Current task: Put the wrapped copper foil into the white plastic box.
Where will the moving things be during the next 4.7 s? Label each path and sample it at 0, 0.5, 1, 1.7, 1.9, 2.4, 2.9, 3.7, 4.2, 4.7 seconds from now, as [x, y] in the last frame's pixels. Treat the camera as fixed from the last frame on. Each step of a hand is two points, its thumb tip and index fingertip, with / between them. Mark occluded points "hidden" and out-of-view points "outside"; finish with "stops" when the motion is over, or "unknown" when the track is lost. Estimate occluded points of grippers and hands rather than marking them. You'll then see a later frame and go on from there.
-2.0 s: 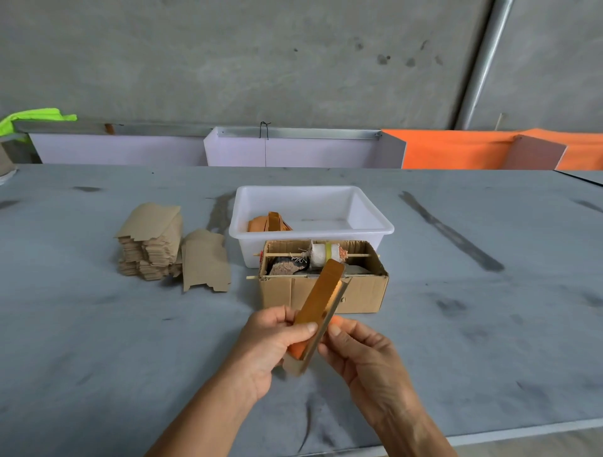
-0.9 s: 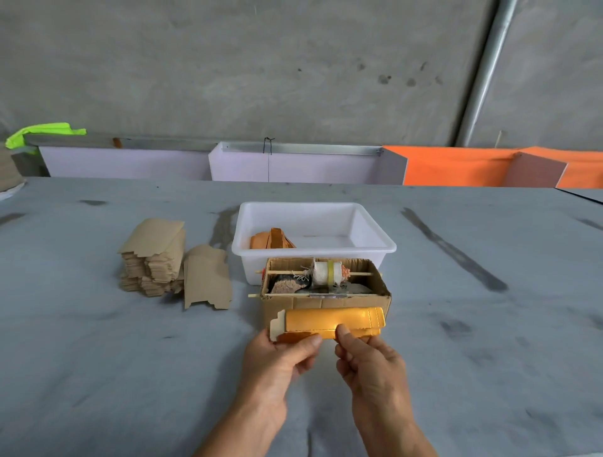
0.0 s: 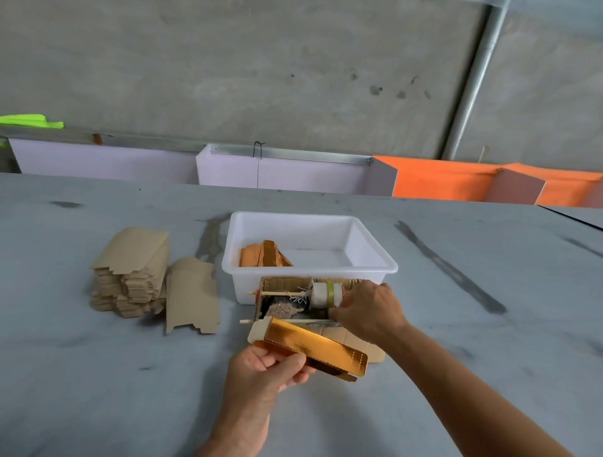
copper foil card: [309, 348] [308, 348] [309, 349] [312, 352] [314, 353] [314, 352] [316, 349] [315, 349] [295, 360] [295, 366]
left hand: [306, 361]/[303, 350] [311, 360]/[298, 346] [303, 360]/[298, 346] [306, 363]/[302, 350] [308, 361]/[303, 348] [309, 361]/[305, 349] [311, 358]/[304, 346] [310, 358]/[304, 346] [293, 370]/[293, 368] [294, 375]/[293, 373]
right hand: [331, 302]/[343, 304] [329, 311]/[343, 301] [328, 307]/[343, 295] [324, 304]/[344, 295] [323, 306]/[342, 296] [332, 303]/[340, 292] [335, 310]/[345, 300] [337, 334]/[344, 341] [338, 348]/[340, 342] [342, 349]/[342, 341]

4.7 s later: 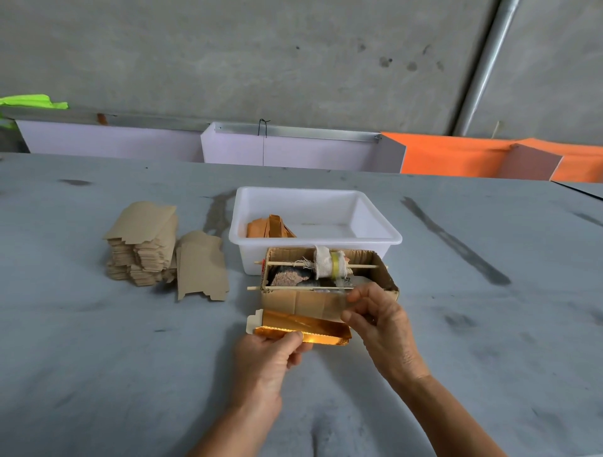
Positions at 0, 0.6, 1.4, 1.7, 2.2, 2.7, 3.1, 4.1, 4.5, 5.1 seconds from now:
left hand: [299, 336]/[298, 334] [303, 331]/[300, 326] [301, 328]/[296, 318] [301, 326]/[298, 318] [302, 325]/[296, 318] [303, 326]/[297, 320] [303, 326]/[305, 323] [311, 330]/[302, 316] [299, 326]/[302, 319] [317, 332]/[308, 314]
right hand: [345, 313]/[345, 304] [333, 318]/[339, 309] [312, 329]/[314, 311] [309, 332]/[314, 316] [304, 336]/[309, 317] [302, 336]/[308, 316] [300, 341]/[307, 318] [302, 351]/[307, 326] [304, 350]/[309, 326] [306, 349]/[317, 320]

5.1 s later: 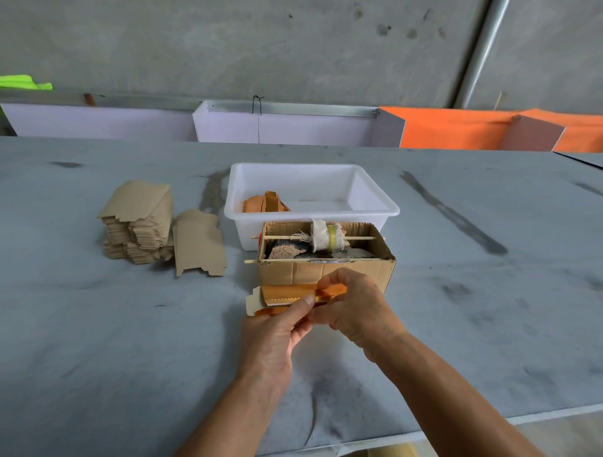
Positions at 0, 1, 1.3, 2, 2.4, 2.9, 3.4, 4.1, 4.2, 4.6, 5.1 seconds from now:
copper foil card: [296, 296] [296, 292] [297, 287] [306, 273] [311, 271] [320, 300] [335, 311] [332, 290] [330, 291] [334, 291] [326, 283]
left hand: [314, 301]/[306, 284] [308, 294]/[297, 289] [304, 286]/[294, 280] [306, 271]/[294, 274] [311, 268]/[297, 273] [330, 307]/[322, 312] [335, 314]/[329, 317] [331, 302]/[323, 297] [336, 305]/[324, 297] [327, 299]/[326, 303] [304, 288]/[298, 290]
right hand: [304, 318]/[314, 290] [311, 308]/[318, 268] [308, 303]/[331, 257] [310, 294]/[360, 263] [316, 283]/[341, 245] [325, 312]/[360, 256] [357, 301]/[372, 249] [333, 293]/[338, 309] [332, 295]/[340, 310] [326, 292]/[333, 290] [323, 290]/[327, 305]

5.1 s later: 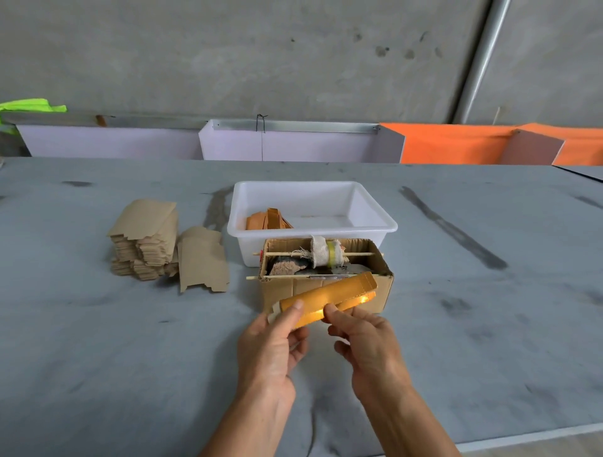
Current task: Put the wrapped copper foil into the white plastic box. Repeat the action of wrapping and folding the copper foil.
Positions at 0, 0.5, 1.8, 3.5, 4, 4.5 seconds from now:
copper foil card: [324, 299] [310, 236] [274, 217] stops
copper foil card: [204, 259] [204, 259] [191, 246] [289, 303] hidden hidden
left hand: [303, 304]/[297, 306] [282, 256]/[284, 255] [191, 283]/[188, 265] [251, 307]/[249, 302] unknown
right hand: [322, 306]/[325, 321] [300, 251]/[298, 250] [211, 263]/[201, 265] [330, 304]/[317, 297] unknown

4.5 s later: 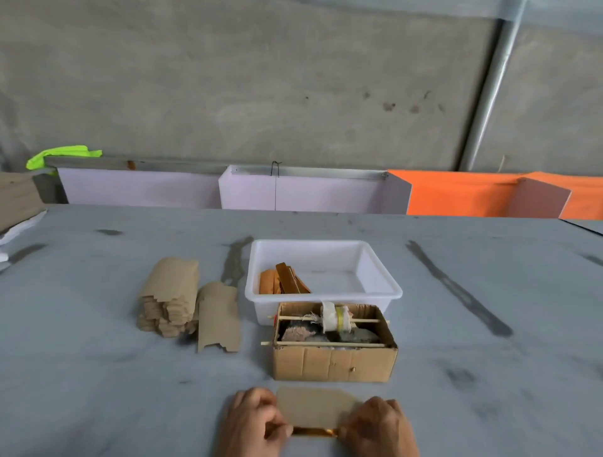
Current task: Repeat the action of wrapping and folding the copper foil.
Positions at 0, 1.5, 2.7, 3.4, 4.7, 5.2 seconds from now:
copper foil card: hidden [315, 415] [314, 428] [311, 429] [314, 433] [306, 436]

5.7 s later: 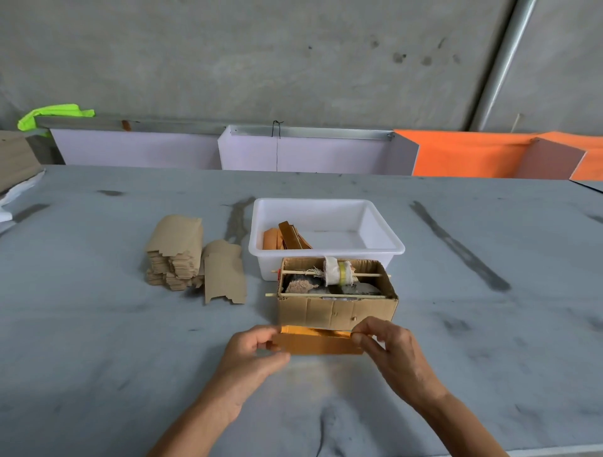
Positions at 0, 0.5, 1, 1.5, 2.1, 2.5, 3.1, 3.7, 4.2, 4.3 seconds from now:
copper foil card: [318, 341] [318, 306] [318, 308] [319, 307] [317, 304] [317, 300] [320, 304] [325, 303] [344, 312] [340, 317]
left hand: [294, 358]/[297, 339] [294, 307]/[296, 306] [297, 315]/[291, 328] [303, 318]/[302, 321] [300, 316]/[301, 313] [313, 310]/[296, 297] [323, 319]/[316, 310] [296, 306]/[309, 309] [296, 303]/[317, 316] [312, 305]/[326, 323]
right hand: [354, 335]/[352, 344] [361, 309]/[360, 305] [351, 312]/[346, 321] [349, 324]/[346, 326] [347, 319]/[352, 321] [344, 312]/[363, 299] [330, 320]/[341, 321] [353, 315]/[353, 318] [345, 320]/[343, 311] [341, 325]/[338, 314]

